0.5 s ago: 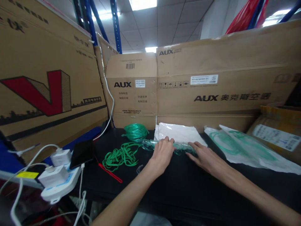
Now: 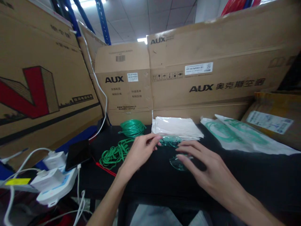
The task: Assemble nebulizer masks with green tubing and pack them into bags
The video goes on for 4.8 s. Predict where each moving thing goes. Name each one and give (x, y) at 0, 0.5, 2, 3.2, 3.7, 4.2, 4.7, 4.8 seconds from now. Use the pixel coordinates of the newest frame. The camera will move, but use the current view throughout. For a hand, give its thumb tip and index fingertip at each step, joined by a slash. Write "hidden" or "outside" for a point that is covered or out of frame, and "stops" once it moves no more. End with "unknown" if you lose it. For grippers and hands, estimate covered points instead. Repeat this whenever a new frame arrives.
clear green nebulizer mask: (179, 162) hidden (178, 162) (173, 164) (173, 167) (173, 168) (170, 151) (168, 147)
left hand: (161, 137)/(164, 141) (171, 150)/(174, 159) (148, 157)/(149, 160) (160, 161)/(161, 163) (163, 164)/(163, 167) (162, 164)/(165, 158) (161, 143)/(158, 152) (161, 139)/(160, 149)
right hand: (179, 157)/(173, 151) (179, 137)/(160, 137) (182, 167)/(178, 154) (171, 169)/(166, 160) (170, 173)/(165, 162) (169, 170)/(164, 165) (166, 154)/(161, 146) (165, 152)/(159, 143)

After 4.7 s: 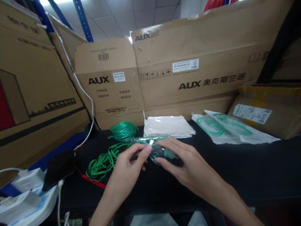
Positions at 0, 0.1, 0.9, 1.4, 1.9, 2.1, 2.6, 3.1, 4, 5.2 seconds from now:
clear green nebulizer mask: (161, 154) (159, 150) (162, 145) (160, 147) (160, 147) (160, 147) (161, 148) (161, 148) (160, 150) (158, 156)
left hand: (151, 147)/(150, 157) (151, 143)/(151, 153) (154, 144)/(155, 151) (152, 145)/(154, 148) (154, 145)/(156, 147) (156, 146)/(157, 148) (156, 146)/(159, 150) (156, 149)/(159, 152) (151, 152)/(159, 155) (156, 160)/(155, 166)
right hand: (157, 159)/(151, 150) (156, 156)/(149, 147) (158, 150)/(163, 139) (158, 145)/(157, 142) (160, 145)/(158, 143) (160, 146)/(159, 144) (161, 148)/(160, 147) (159, 146)/(160, 146) (167, 149)/(164, 152) (160, 170)/(158, 162)

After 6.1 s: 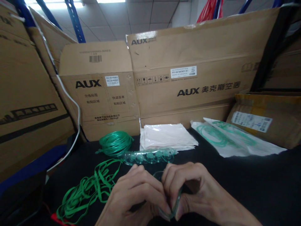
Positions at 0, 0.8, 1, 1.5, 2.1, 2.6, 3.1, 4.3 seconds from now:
clear green nebulizer mask: (168, 196) (161, 166) (165, 166) (168, 168) (168, 168) (231, 140) (204, 173) (185, 174)
coil of green tubing: hidden hidden hidden (115, 138) (113, 120) (150, 139) (160, 196) (167, 193)
left hand: (165, 200)/(167, 214) (146, 159)/(150, 155) (123, 132)/(121, 132) (107, 137)/(103, 134) (111, 109)/(109, 107) (145, 115)/(141, 113) (145, 176)/(143, 168) (148, 182)/(144, 170)
right hand: (170, 218)/(174, 214) (158, 175)/(152, 153) (160, 176)/(154, 151) (169, 180)/(161, 150) (170, 181)/(162, 151) (218, 137)/(220, 128) (192, 176)/(195, 171) (183, 178)/(177, 170)

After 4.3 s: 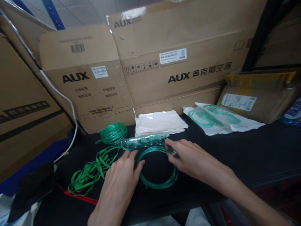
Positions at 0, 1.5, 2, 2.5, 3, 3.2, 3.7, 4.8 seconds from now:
clear green nebulizer mask: (173, 152) hidden (192, 162) (181, 153) (161, 168) (160, 168) (159, 144) (158, 145)
coil of green tubing: (158, 168) (162, 177) (163, 176) (161, 178) stops
left hand: (142, 161)/(138, 153) (154, 197)/(159, 187) (149, 154)/(151, 149) (139, 158)/(144, 154) (146, 151)/(146, 146) (147, 151)/(147, 148) (146, 150)/(147, 147) (102, 154)/(99, 152)
right hand: (170, 155)/(165, 150) (184, 193)/(169, 173) (183, 166)/(182, 146) (178, 160)/(175, 149) (161, 146)/(156, 147) (158, 167)/(156, 156) (157, 151)/(163, 150) (153, 151)/(153, 140)

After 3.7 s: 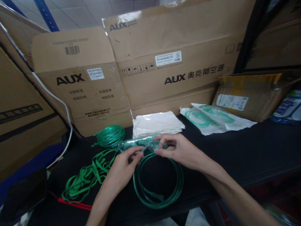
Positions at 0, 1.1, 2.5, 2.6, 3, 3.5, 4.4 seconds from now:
clear green nebulizer mask: (156, 146) (156, 146) (163, 139) (163, 138) (160, 145) (125, 181) (164, 158)
green elastic strap: hidden (103, 166) (110, 159) (127, 164) (124, 179) (114, 167) (129, 156)
left hand: (144, 152)/(145, 149) (99, 158)/(95, 156) (110, 145)/(107, 140) (125, 150)/(122, 145) (108, 157)/(108, 155) (114, 170)/(116, 165) (107, 156)/(108, 157)
right hand: (154, 152)/(160, 151) (151, 153)/(150, 142) (158, 145)/(156, 132) (158, 143)/(157, 130) (154, 152)/(154, 145) (116, 194)/(126, 182) (158, 159)/(153, 151)

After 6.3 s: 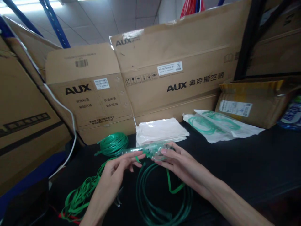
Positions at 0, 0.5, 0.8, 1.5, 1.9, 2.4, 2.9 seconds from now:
green elastic strap: (169, 182) (169, 179) (167, 175) (164, 173) stops
left hand: (134, 154)/(144, 155) (144, 157)/(146, 155) (149, 160)/(152, 157) (149, 161)/(153, 163) (148, 161)/(152, 164) (148, 161)/(152, 163) (149, 161)/(150, 150)
right hand: (161, 149)/(162, 147) (159, 146)/(158, 146) (156, 149)/(153, 144) (154, 152)/(153, 144) (155, 152)/(153, 145) (153, 153)/(153, 145) (151, 160)/(154, 146)

